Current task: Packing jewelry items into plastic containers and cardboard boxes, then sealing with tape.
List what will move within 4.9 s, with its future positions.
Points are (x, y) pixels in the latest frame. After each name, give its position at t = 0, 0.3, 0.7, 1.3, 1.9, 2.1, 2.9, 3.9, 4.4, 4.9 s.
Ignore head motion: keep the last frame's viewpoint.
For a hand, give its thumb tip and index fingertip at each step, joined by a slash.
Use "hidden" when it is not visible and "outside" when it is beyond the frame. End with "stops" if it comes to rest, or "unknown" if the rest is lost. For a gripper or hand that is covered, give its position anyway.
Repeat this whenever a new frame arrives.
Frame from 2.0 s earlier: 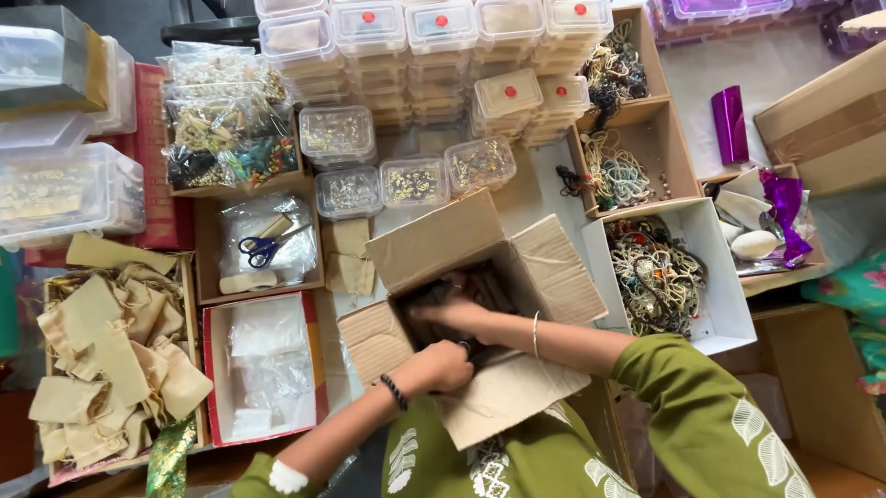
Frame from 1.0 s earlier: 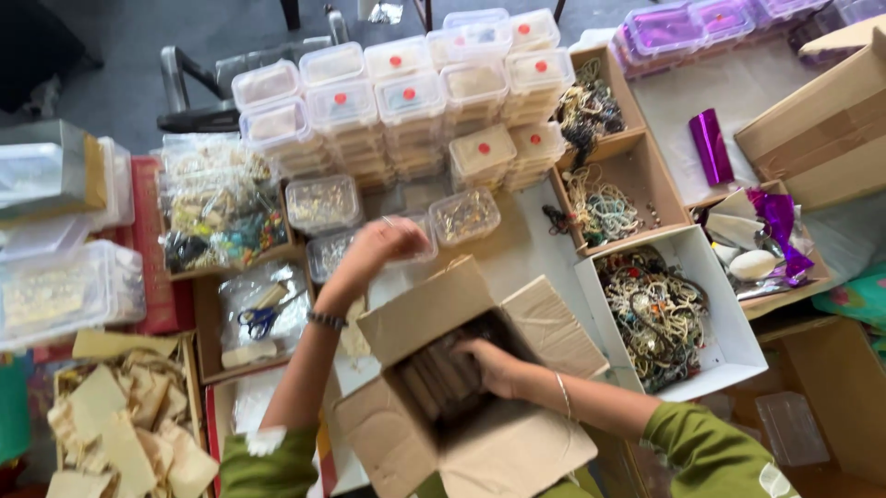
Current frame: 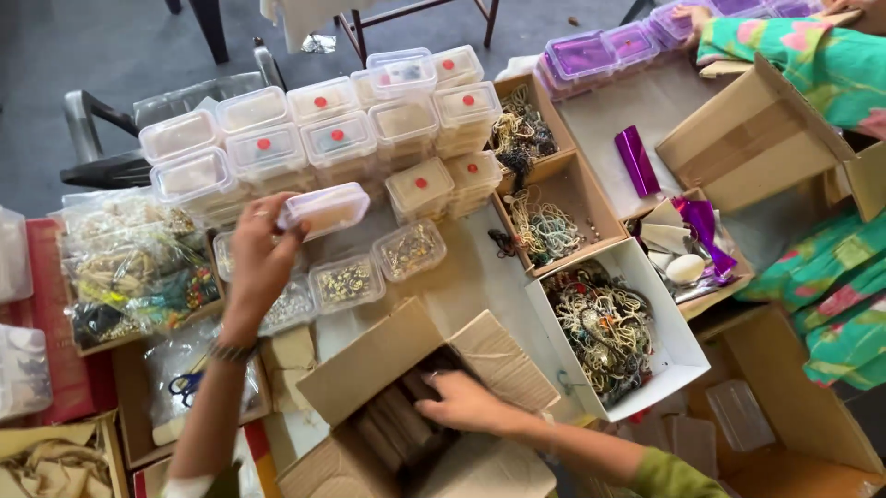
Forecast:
small brown cardboard box: (408, 422) (403, 476) (418, 418) (400, 437) (400, 437) (403, 437) (395, 437) (394, 441) (393, 432) (390, 410)
clear plastic container with beige lining: (325, 210) (445, 413) (468, 395) (431, 385) (426, 386) hidden hidden hidden hidden hidden
clear plastic container with red sticker: (419, 184) (419, 184) (419, 184) (419, 184) (419, 184) (419, 184) (459, 398) (434, 385) (441, 380) hidden
left hand: (305, 223)/(297, 197) (410, 426)/(438, 372) (469, 394)/(466, 386) (425, 438)/(418, 425) (453, 424)/(463, 403) (452, 425)/(467, 403) (453, 418)/(459, 387) (456, 428)/(462, 411) (447, 431)/(450, 404) (448, 409)/(454, 377)
right hand: (420, 403)/(420, 374) (456, 445)/(448, 347) (463, 388)/(468, 349) (418, 390)/(433, 362) (417, 390)/(401, 387) (421, 226)/(403, 216) (455, 424)/(454, 329) (431, 400)/(428, 358) (454, 388)/(463, 365) (461, 373)/(465, 354)

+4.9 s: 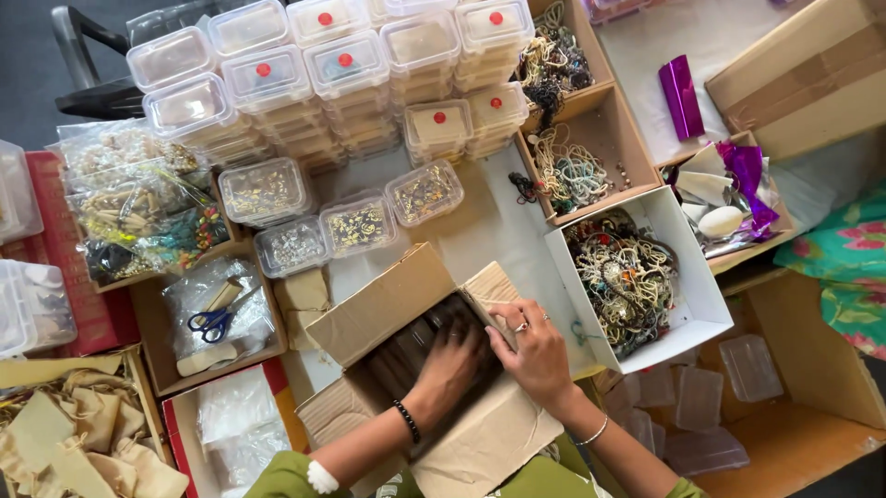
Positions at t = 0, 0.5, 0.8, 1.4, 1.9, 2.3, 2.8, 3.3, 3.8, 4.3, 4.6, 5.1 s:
small brown cardboard box: (422, 371) (432, 372) (432, 380) (453, 398) (480, 357) (475, 326) (458, 329) (451, 343) (442, 338) (450, 372) (441, 394) (414, 417)
stack of clear containers with red sticker: (438, 130) (438, 130) (438, 130) (438, 130) (438, 130) (422, 137) (438, 140) (445, 141) (446, 136) (450, 117) (455, 262) (440, 368)
left hand: (475, 362)/(481, 331) (480, 338)/(475, 310) (479, 341)/(473, 314) (470, 325)/(476, 323) (429, 119)/(415, 128) (403, 107)/(390, 130) (430, 130)/(427, 136) (433, 129)/(426, 140) (439, 128)/(437, 132) (427, 111)/(436, 119) (417, 286)/(412, 200) (406, 393)/(417, 328)
right hand: (492, 329)/(496, 311) (495, 331)/(500, 311) (496, 336)/(501, 317) (501, 337)/(510, 318) (501, 342)/(508, 322) (488, 337)/(490, 315) (492, 342)/(496, 320) (490, 347)/(493, 328) (486, 350)/(490, 330) (499, 336)/(502, 319) (502, 328)/(503, 302) (468, 368)/(444, 347)

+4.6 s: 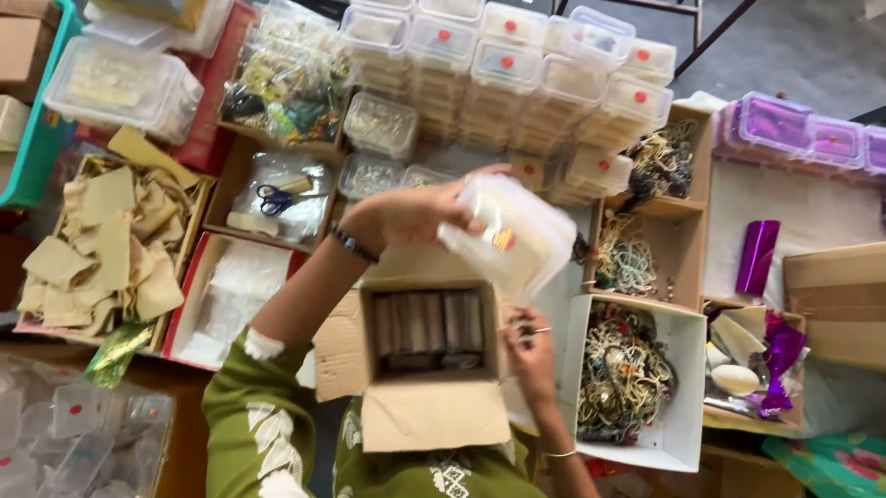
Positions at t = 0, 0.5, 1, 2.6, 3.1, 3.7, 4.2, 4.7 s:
small brown cardboard box: (426, 346) (403, 339) (406, 348) hidden hidden (403, 346) (396, 347) (396, 349)
stack of clear containers with red sticker: (509, 238) (430, 326) (398, 343) (405, 329) (390, 331) stops
small stack of clear containers with red sticker: (599, 170) (599, 170) (599, 170) (599, 170) (573, 171) (583, 195) (438, 339) (445, 351)
left hand: (479, 226)/(505, 175) (411, 313)/(445, 277) (361, 329)/(375, 326) unknown
right hand: (505, 328)/(516, 311) (465, 330)/(451, 313) (403, 340)/(432, 318) (414, 354)/(433, 310) (586, 177)/(603, 175) (593, 194)/(619, 192) (422, 334)/(449, 304) (508, 297)/(518, 284)

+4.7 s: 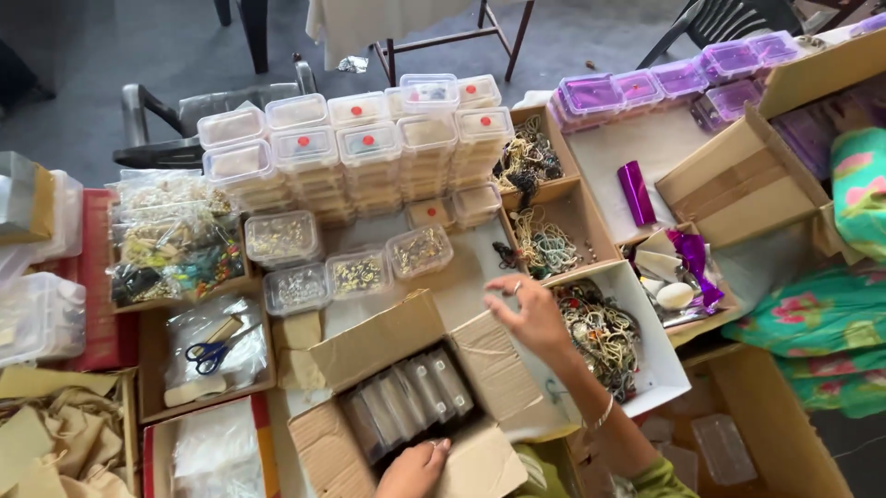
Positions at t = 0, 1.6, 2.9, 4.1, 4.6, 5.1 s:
small brown cardboard box: (413, 404) (440, 383) (440, 383) (440, 383) (425, 388) (430, 386)
clear plastic container with beige lining: (476, 201) (636, 254) (424, 358) (424, 439) hidden hidden
clear plastic container with red sticker: (429, 213) (452, 184) (400, 415) (261, 468) (501, 371) (487, 417)
left hand: (444, 438)/(440, 451) (460, 175)/(446, 186) (367, 437)/(376, 395) (244, 490)/(256, 452) (462, 391)/(438, 342) (452, 399)/(443, 352)
right hand: (488, 299)/(490, 285) (651, 278)/(657, 264) (455, 364)/(445, 342) (473, 413)/(449, 412) (514, 379)/(509, 332) (518, 411)/(463, 390)

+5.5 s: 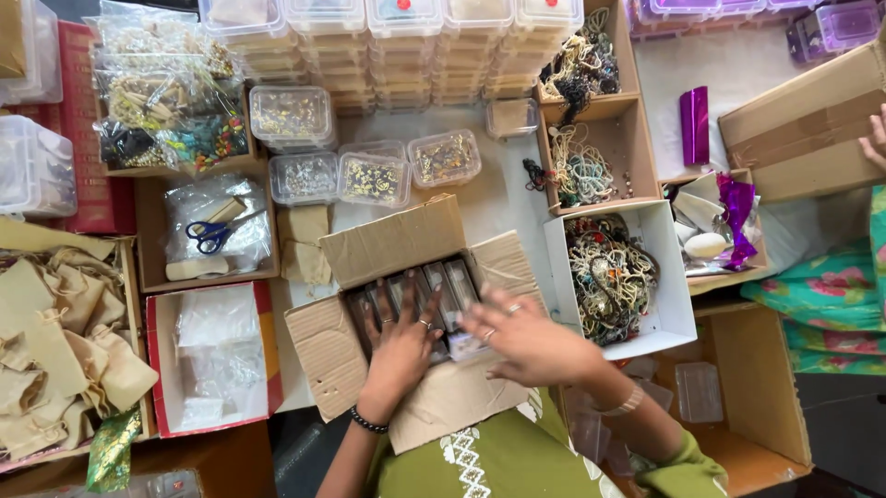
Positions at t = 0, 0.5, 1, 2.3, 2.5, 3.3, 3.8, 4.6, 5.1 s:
small brown cardboard box: (418, 318) (427, 329) (435, 318) (436, 311) stops
clear plastic container with beige lining: (512, 116) (512, 116) (512, 116) (403, 294) (402, 296) (521, 117) (517, 116) (520, 122) (520, 122)
red-sticker container with blue jewelry: (321, 2) (321, 2) (321, 2) (321, 2) (321, 2) (321, 2) outside (442, 284) (408, 309)
red-sticker container with blue jewelry: (404, 10) (404, 10) (404, 10) (404, 10) (404, 10) (404, 10) (404, 10) (428, 26) (484, 304)
left hand: (439, 337)/(438, 293) (404, 331)/(408, 298) (364, 303)/(335, 253) (370, 278)/(367, 265) (380, 289)/(370, 265) (333, 255)/(337, 239) (329, 45)/(328, 15) (421, 313)/(429, 307) (409, 335)/(411, 316)
right hand: (492, 364)/(457, 315) (484, 327)/(463, 269) (537, 120)/(529, 119) (430, 331)/(411, 321) (431, 332)/(413, 323) (542, 124)/(539, 115) (518, 134)/(513, 129) (454, 66)/(453, 41) (507, 334)/(503, 316)

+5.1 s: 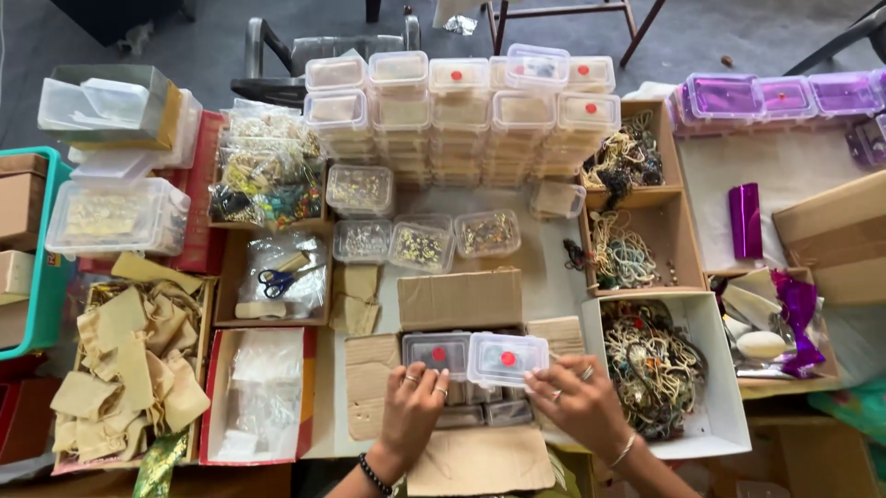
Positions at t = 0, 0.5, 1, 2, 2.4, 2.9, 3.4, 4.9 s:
small brown cardboard box: (467, 380) (467, 380) (464, 374) (477, 371) (475, 373) (466, 366) (455, 305) (456, 304)
clear plastic container with red sticker: (588, 111) (588, 111) (588, 111) (604, 164) (456, 424) (443, 416) (435, 354) hidden
left hand: (438, 388)/(443, 370) (434, 387)/(443, 368) (439, 414)/(455, 393) (447, 441)/(390, 370) (416, 371)/(401, 379) (394, 364)/(395, 379) (403, 328)/(391, 295) (414, 331)/(393, 280)
right hand: (532, 398)/(529, 380) (481, 403)/(495, 390) (564, 288)/(565, 283) (640, 194)/(639, 188) (481, 438)/(479, 420) (465, 441)/(477, 435) (478, 390)/(479, 363) (505, 361)/(524, 288)

